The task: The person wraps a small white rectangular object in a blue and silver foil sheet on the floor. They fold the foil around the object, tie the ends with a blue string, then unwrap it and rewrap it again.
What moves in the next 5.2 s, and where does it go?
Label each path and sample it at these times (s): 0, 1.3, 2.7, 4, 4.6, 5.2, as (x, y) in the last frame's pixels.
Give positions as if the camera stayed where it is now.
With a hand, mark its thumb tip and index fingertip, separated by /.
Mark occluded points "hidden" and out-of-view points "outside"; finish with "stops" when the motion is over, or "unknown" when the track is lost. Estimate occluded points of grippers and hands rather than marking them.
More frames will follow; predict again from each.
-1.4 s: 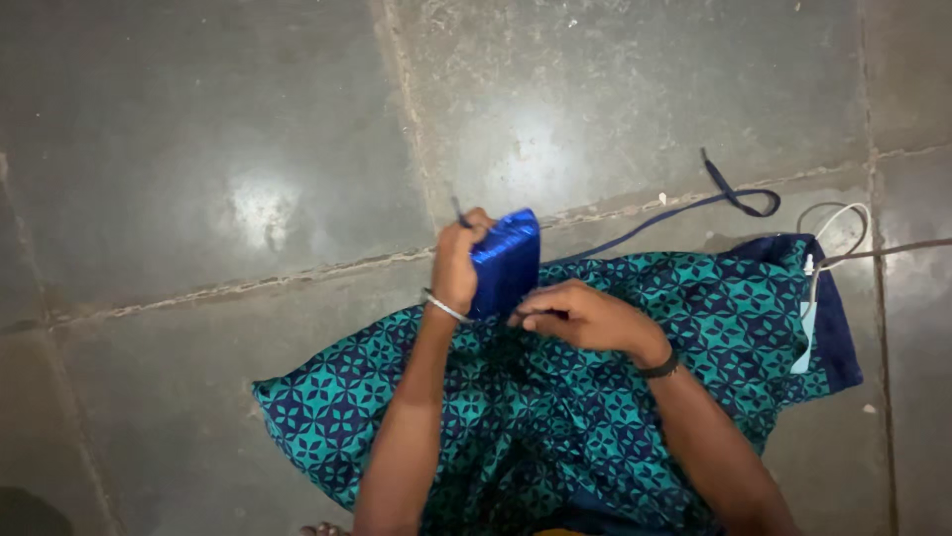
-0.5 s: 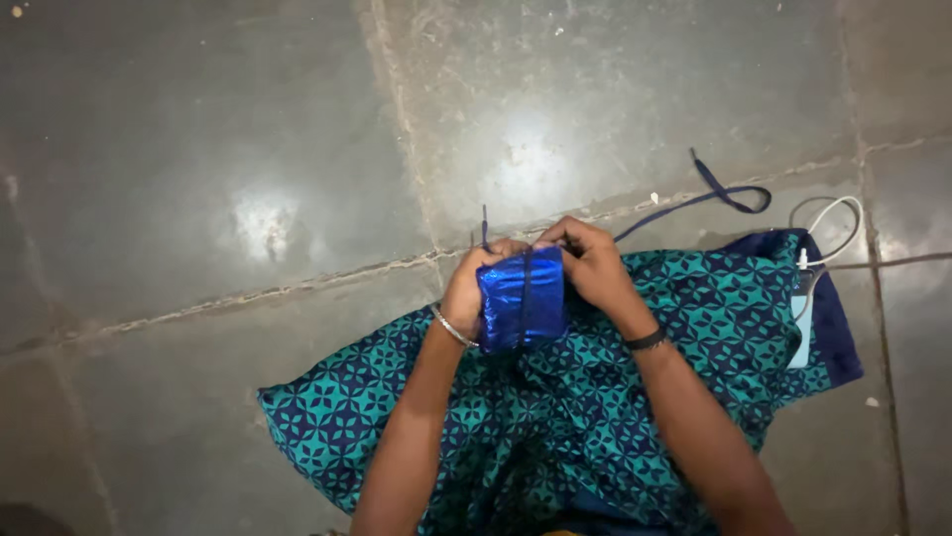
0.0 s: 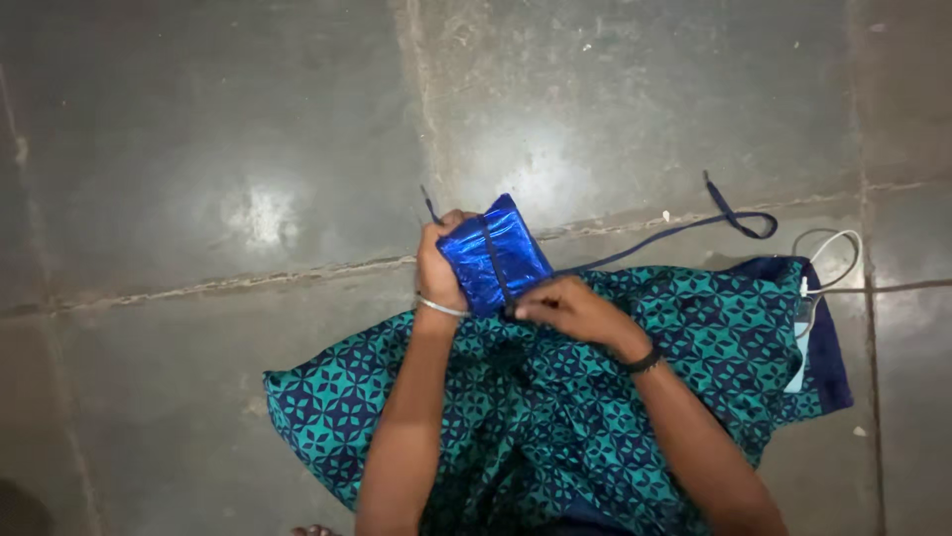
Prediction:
blue and silver foil sheet: (495, 258) (498, 261) (500, 261) (539, 320) (539, 312) (522, 259)
dark blue shoelace: (617, 255) (511, 278) (511, 274) (543, 280) (555, 273) (552, 259)
left hand: (454, 225)/(471, 233) (438, 231)/(459, 240) (455, 225)/(465, 249) (524, 275)/(519, 270) (542, 279)/(543, 274) (537, 269)/(540, 259)
right hand: (526, 314)/(518, 312) (523, 312)/(520, 305) (526, 333)/(523, 329) (536, 293)/(535, 282) (563, 253)/(558, 261) (579, 239)/(571, 244)

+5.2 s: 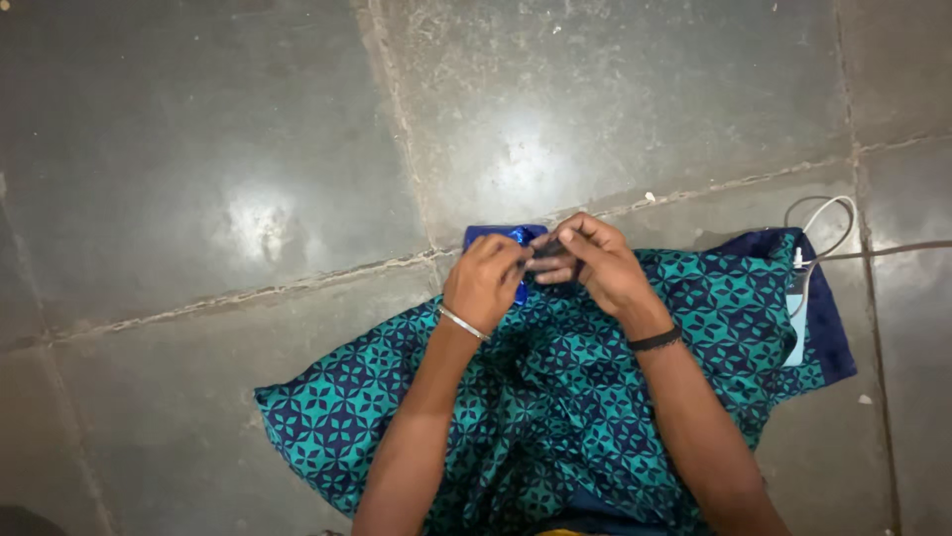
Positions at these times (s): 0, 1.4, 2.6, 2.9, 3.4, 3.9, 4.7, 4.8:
blue and silver foil sheet: (509, 253) (517, 241) (531, 260) (533, 260) (535, 261) (535, 253) (513, 274) (512, 271)
dark blue shoelace: (538, 252) (529, 261) (540, 256) (538, 252) (535, 246) (539, 242) (524, 260) (520, 258)
left hand: (523, 263)/(526, 253) (526, 253)/(529, 240) (531, 249)/(528, 251) (525, 243)/(527, 242) (523, 242)/(523, 243) (522, 247)/(510, 251) (496, 258)/(483, 261) (497, 258)/(484, 259)
right hand: (566, 230)/(558, 235) (534, 247)/(533, 241) (551, 255)/(555, 254) (555, 245)/(558, 238) (554, 245)/(560, 232) (575, 241)/(575, 233) (574, 259)/(575, 251) (568, 263)/(567, 251)

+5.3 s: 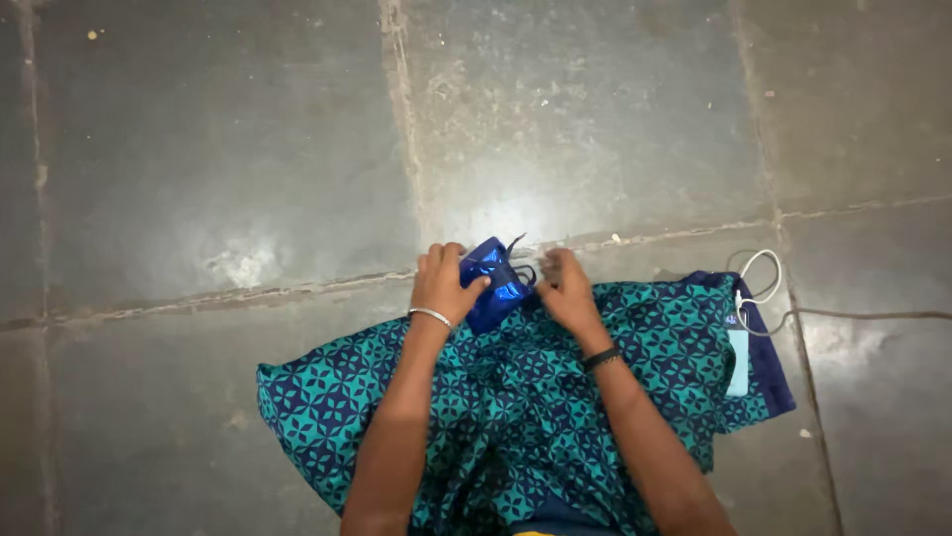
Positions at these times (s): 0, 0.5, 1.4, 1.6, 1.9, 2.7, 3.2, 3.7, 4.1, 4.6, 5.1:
blue and silver foil sheet: (495, 284) (496, 278) (499, 287) (501, 285) (504, 286) (490, 290) (491, 290) (485, 286) (488, 280) (536, 230) (606, 223)
dark blue shoelace: (507, 274) (494, 266) (493, 277) (496, 275) (500, 274) (492, 275) (493, 276) (478, 267) (454, 260) (410, 225) (389, 206)
left hand: (486, 282)/(464, 253) (495, 287)/(454, 266) (481, 275)/(473, 266) (484, 274)/(479, 271) (485, 277)/(477, 274) (454, 266)/(467, 248) (455, 276)/(454, 260) (433, 250)/(440, 243) (399, 244)/(406, 236) (296, 251)/(284, 238) (205, 275)/(198, 263)
right hand: (542, 282)/(549, 257) (522, 287)/(530, 253) (513, 295)/(520, 255) (514, 292)/(522, 257) (516, 289)/(523, 255) (509, 291)/(514, 256) (510, 289)/(515, 254) (511, 287)/(518, 252) (511, 283)/(525, 251) (565, 248)/(579, 231) (631, 249)/(636, 246)

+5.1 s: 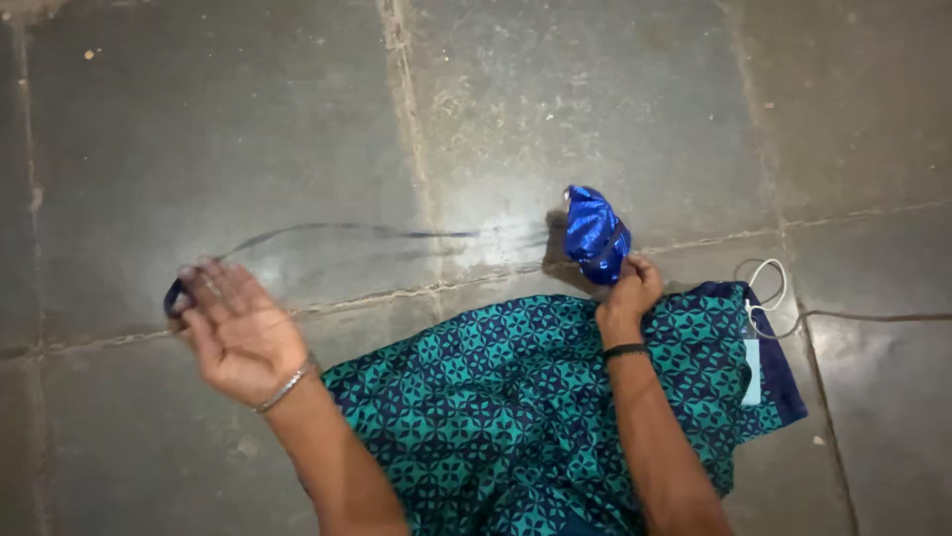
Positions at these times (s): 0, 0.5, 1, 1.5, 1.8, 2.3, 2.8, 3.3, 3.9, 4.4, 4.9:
blue and silver foil sheet: (597, 235) (528, 243) (583, 312) (577, 273) (541, 256) (474, 249) (403, 206) (442, 218) (434, 215) (439, 219) (440, 222)
dark blue shoelace: (379, 232) (484, 286) (500, 259) (512, 237) (505, 260) (565, 251) (554, 233) (558, 235) (565, 238) (567, 240) (585, 227)
left hand: (193, 314)/(185, 302) (372, 273)/(328, 235) (521, 315)/(521, 282) (529, 299)/(520, 258) (509, 274)/(496, 261) (446, 247)/(424, 234) (394, 236)/(363, 226) (402, 246)/(382, 224) stops
right hand: (622, 259)/(628, 256) (575, 261)/(584, 264) (579, 282)/(572, 272) (573, 275)/(561, 265) (574, 268)/(561, 255) (616, 253)/(622, 240) (564, 267)/(568, 253) (564, 269)/(562, 275) (509, 292)/(527, 260) (497, 299)/(505, 260) (533, 269)/(560, 239)

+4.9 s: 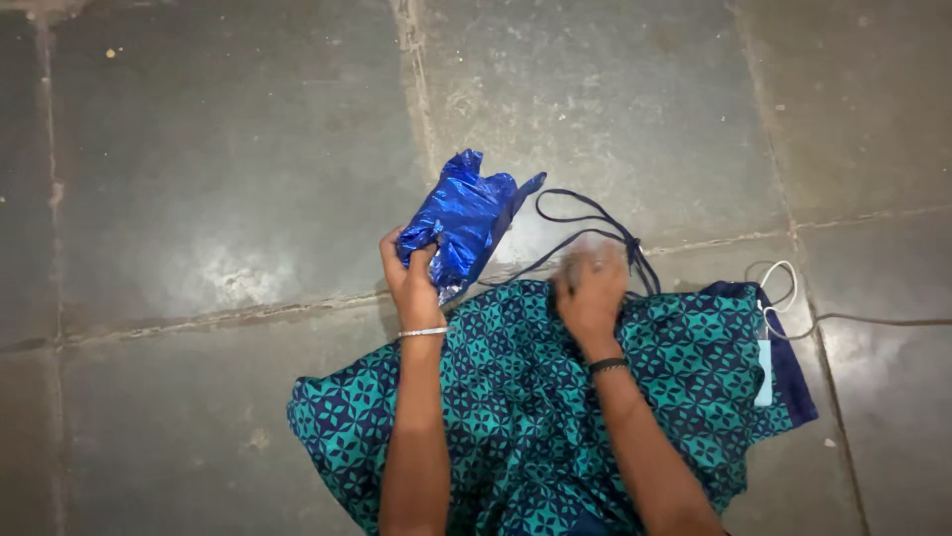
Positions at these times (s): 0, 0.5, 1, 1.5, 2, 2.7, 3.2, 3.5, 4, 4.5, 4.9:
blue and silver foil sheet: (463, 225) (466, 227) (466, 225) (468, 231) (484, 233) (541, 248) (575, 255) (592, 248) (584, 253) (604, 266) (562, 281)
dark blue shoelace: (605, 234) (614, 229) (623, 232) (627, 231) (694, 249) (706, 236) stops
left hand: (426, 246)/(409, 227) (427, 243)/(415, 226) (430, 246)/(414, 227) (433, 248)/(417, 229) (453, 258)/(435, 234) (472, 273)/(466, 260) (525, 280)/(510, 237) (515, 293)/(513, 264) (482, 286)/(468, 250) (531, 284)/(518, 278) (528, 302)/(510, 289)
right hand: (551, 274)/(580, 245) (567, 266)/(604, 240) (613, 255)/(655, 250) (549, 261)/(567, 227) (617, 231)/(654, 207) (594, 254)/(597, 219) (669, 256)/(650, 242) (701, 241)/(685, 223) (718, 259)/(718, 250) (757, 275)/(751, 281) (636, 264)/(649, 238)

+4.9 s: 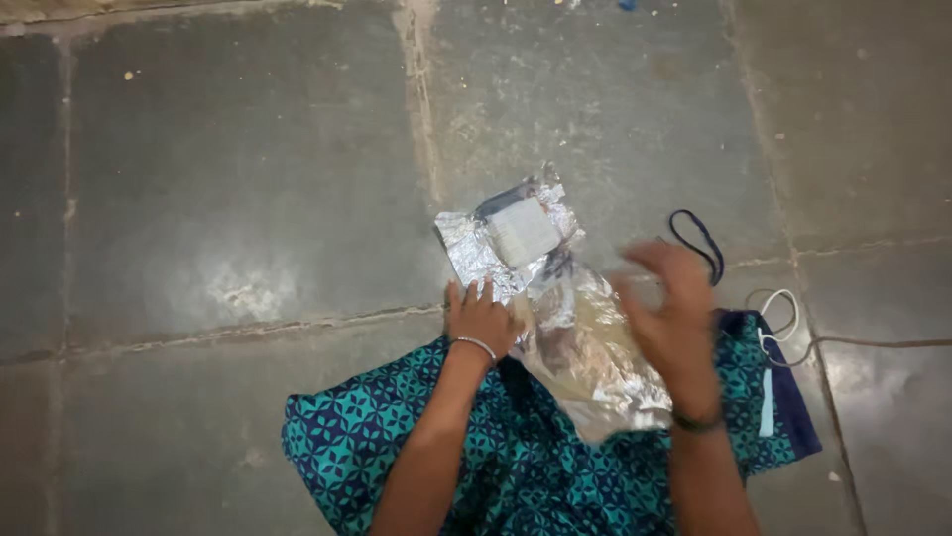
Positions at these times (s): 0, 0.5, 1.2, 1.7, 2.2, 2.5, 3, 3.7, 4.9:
blue and silver foil sheet: (553, 301) (538, 296) (475, 207) (460, 190) (486, 186) stops
small white rectangular block: (524, 231) (522, 223) (569, 283) (556, 286) (569, 271) (533, 289) (536, 284) (536, 278) (531, 288)
left hand: (520, 321)/(503, 308) (523, 324)/(498, 298) (517, 307)/(486, 279) (492, 298)/(482, 280) (491, 303)/(488, 269) (503, 318)/(492, 272) (493, 302)/(498, 264) (525, 340)/(527, 288) (513, 325)/(522, 289)
right hand: (623, 286)/(635, 260) (497, 288)/(500, 262) (549, 344)/(543, 311) (550, 354)/(530, 309) (559, 329)/(545, 289) (558, 343)/(526, 306) (559, 344)/(533, 298) (574, 337)/(538, 305) (556, 316)/(544, 294)

